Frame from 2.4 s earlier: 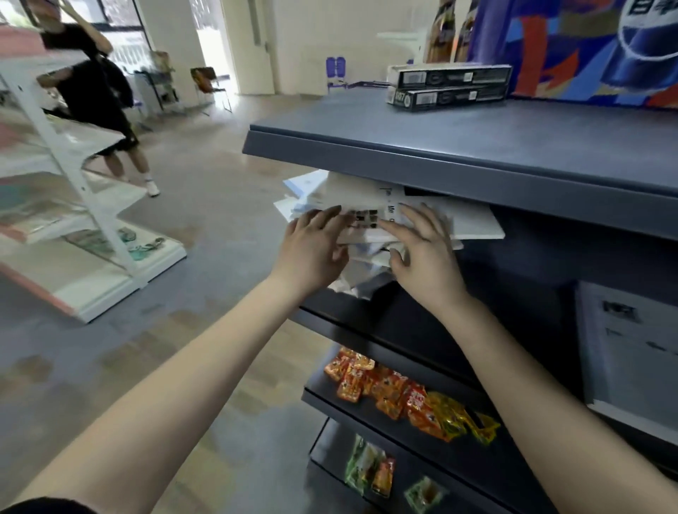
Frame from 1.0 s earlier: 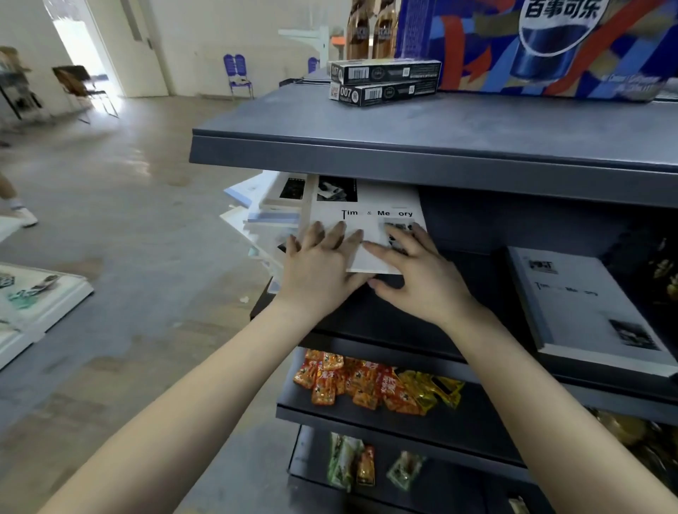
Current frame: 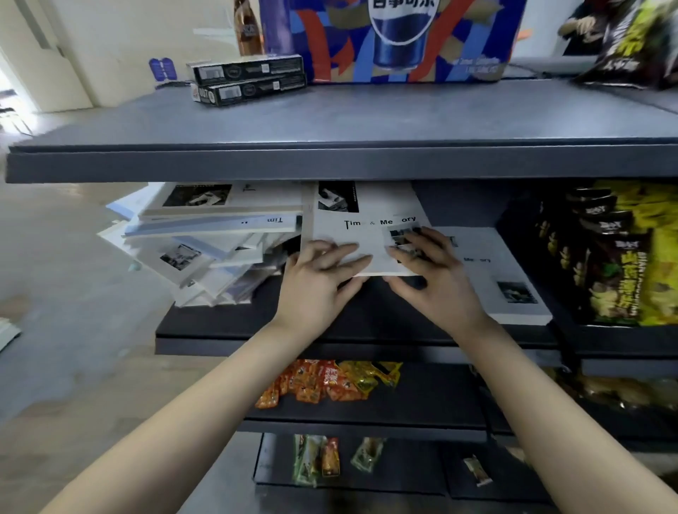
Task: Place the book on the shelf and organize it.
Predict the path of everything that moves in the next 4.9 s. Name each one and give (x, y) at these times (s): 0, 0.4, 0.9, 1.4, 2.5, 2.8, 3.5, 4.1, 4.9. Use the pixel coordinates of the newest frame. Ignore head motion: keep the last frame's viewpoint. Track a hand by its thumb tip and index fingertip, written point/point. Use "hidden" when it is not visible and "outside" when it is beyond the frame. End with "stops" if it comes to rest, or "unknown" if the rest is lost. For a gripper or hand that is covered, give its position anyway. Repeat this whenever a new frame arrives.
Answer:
white 'Time & Memory' book with black photo: (369, 226) (459, 275) (472, 280) (467, 270) (475, 268) stops
white 'Time & Memory' book with black photo: (228, 197) (228, 197) (228, 197) (228, 197) (228, 197) (228, 197) (228, 197) (264, 202) (264, 201)
left hand: (361, 273)/(366, 257) (463, 313)/(468, 303) (481, 329)/(476, 315) (473, 311)/(475, 291) (287, 278)/(297, 266) (210, 259)/(227, 246) (181, 252)/(185, 232) (165, 231)/(154, 208) (162, 250)/(164, 234)
right hand: (389, 269)/(393, 247) (493, 316)/(489, 294) (507, 337)/(499, 305) (503, 316)/(494, 287) (317, 255)/(313, 228) (257, 229)/(240, 205) (226, 231)/(226, 199) (224, 233)/(224, 208) (298, 238)/(268, 204)

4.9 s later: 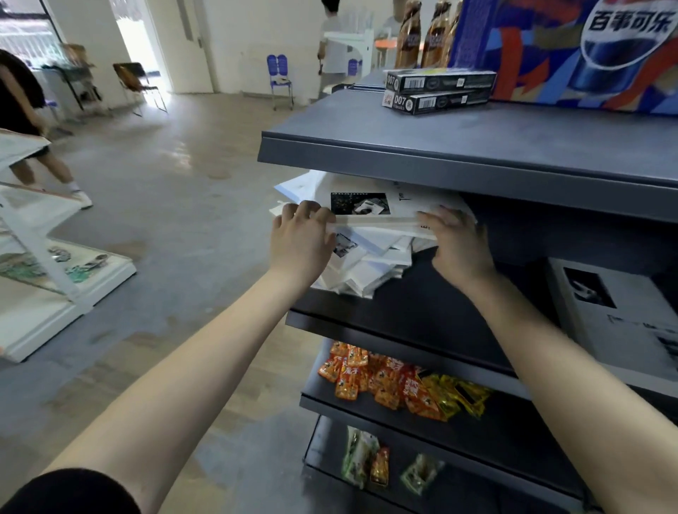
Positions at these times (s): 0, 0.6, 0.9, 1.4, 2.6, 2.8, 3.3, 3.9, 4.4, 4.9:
white 'Time & Memory' book with black photo: (394, 205) (391, 215) (386, 230) (375, 231) (602, 314) (621, 347) (616, 320) stops
left hand: (330, 236)/(331, 222) (391, 265)/(400, 241) (326, 251)/(355, 236) (325, 295)/(344, 241) (586, 369)/(590, 332) (606, 400)/(610, 359) (640, 375)/(622, 334) (635, 370)/(615, 328) (631, 373)/(616, 332) (574, 331)/(572, 299)
right hand: (446, 249)/(422, 211) (427, 264)/(428, 258) (416, 285)/(404, 258) (408, 288)/(410, 256) (637, 380)/(640, 350) (654, 420)/(653, 383) (659, 393)/(655, 358) (664, 386)/(661, 355) (667, 381)/(661, 351) (586, 332)/(583, 307)

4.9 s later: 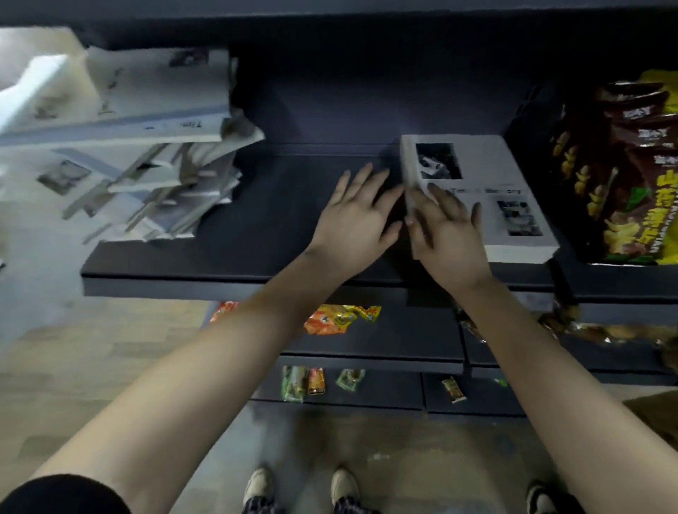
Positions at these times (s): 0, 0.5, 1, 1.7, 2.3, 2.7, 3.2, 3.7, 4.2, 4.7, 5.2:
white 'Time & Memory' book with blue spine: (122, 98) (122, 98) (152, 97) (144, 101) (130, 96) (91, 122) (67, 133) (72, 136) (90, 130) (241, 127) (436, 194)
left hand: (395, 220)/(394, 182) (194, 143)/(198, 102) (78, 145)/(93, 109) (111, 160)/(116, 115) (92, 164)/(99, 118) (37, 185)/(98, 171) outside (21, 227)/(4, 159) (35, 213)/(30, 157) (205, 202)/(206, 147) (410, 259)/(406, 214)
right hand: (411, 218)/(412, 189) (256, 158)/(245, 115) (176, 139)/(148, 96) (190, 172)/(162, 128) (190, 146)/(179, 123) (68, 200)/(36, 172) (103, 186)/(98, 163) (38, 223)/(62, 175) (70, 212)/(74, 167) (230, 198)/(252, 158) (441, 253)/(461, 225)

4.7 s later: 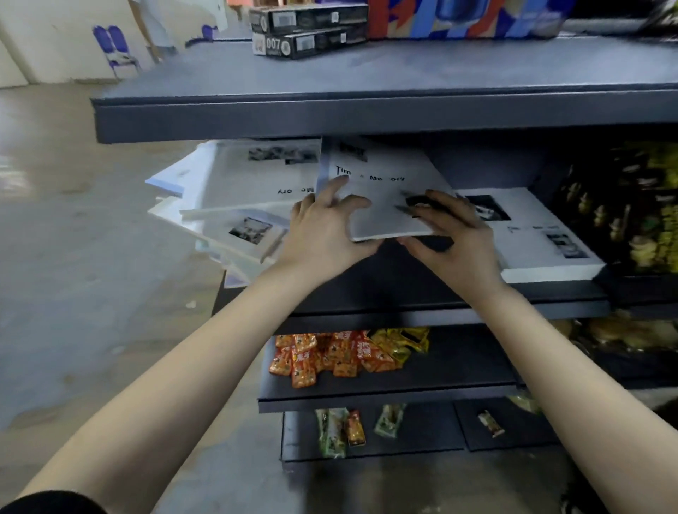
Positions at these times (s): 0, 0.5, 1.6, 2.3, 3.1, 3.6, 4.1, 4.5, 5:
white 'Time & Memory' book with blue spine: (383, 188) (523, 229) stops
white book with photo collage: (260, 175) (260, 175) (260, 175) (260, 175) (260, 175) (303, 157) (276, 165) (285, 166) (287, 174)
left hand: (386, 240)/(375, 202) (526, 276)/(509, 244) (535, 269)/(514, 238) (513, 263)/(497, 239) (380, 198)/(375, 172) (306, 215)/(280, 181) (275, 206)/(267, 182) (310, 219)/(316, 201) (294, 222)/(311, 213)
right hand: (409, 236)/(416, 208) (549, 269)/(558, 248) (572, 267)/(557, 246) (559, 264)/(547, 240) (407, 205)/(400, 173) (307, 214)/(301, 177) (325, 208)/(313, 182) (323, 208)/(331, 203) (361, 223)/(344, 202)

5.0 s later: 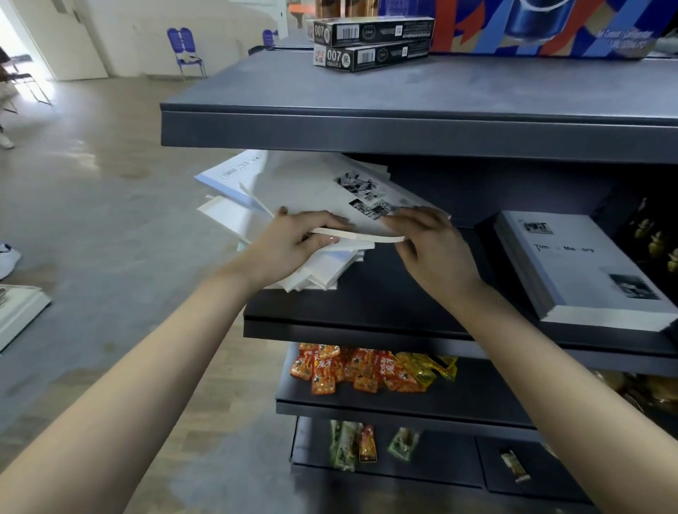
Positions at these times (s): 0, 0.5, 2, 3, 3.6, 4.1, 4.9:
white book with photo collage: (339, 197) (329, 198) (351, 209) (401, 217) (553, 260) (558, 268) (545, 258)
left hand: (334, 234)/(351, 227) (345, 232)/(348, 208) (336, 272)/(323, 232) (437, 288)/(430, 263) (609, 328)/(599, 306) (610, 342)/(606, 310) (595, 309)/(589, 279)
right hand: (401, 242)/(385, 218) (380, 228)/(372, 208) (413, 224)/(390, 202) (457, 286)/(455, 251) (634, 333)/(630, 298) (634, 351)/(623, 316) (629, 313)/(618, 288)

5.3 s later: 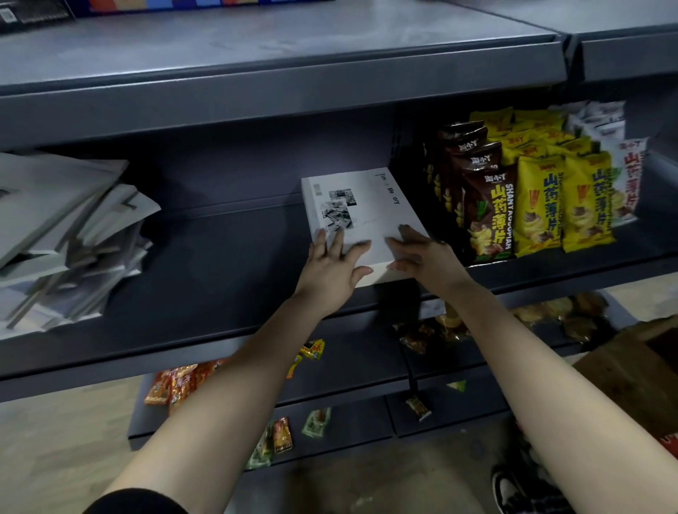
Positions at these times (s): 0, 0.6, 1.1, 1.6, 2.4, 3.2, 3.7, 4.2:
white book with blue spine and small picture: (44, 196) (44, 196) (44, 196) (92, 192) (112, 219) (94, 222) (116, 231) (125, 219)
left hand: (366, 266)/(365, 238) (310, 259)/(322, 233) (89, 262)/(99, 221) outside outside outside outside outside
right hand: (394, 262)/(388, 237) (346, 241)/(328, 230) (132, 239)/(108, 220) (15, 279)/outside (45, 279)/(23, 258) (17, 289)/(9, 272) (39, 267)/(21, 256) outside

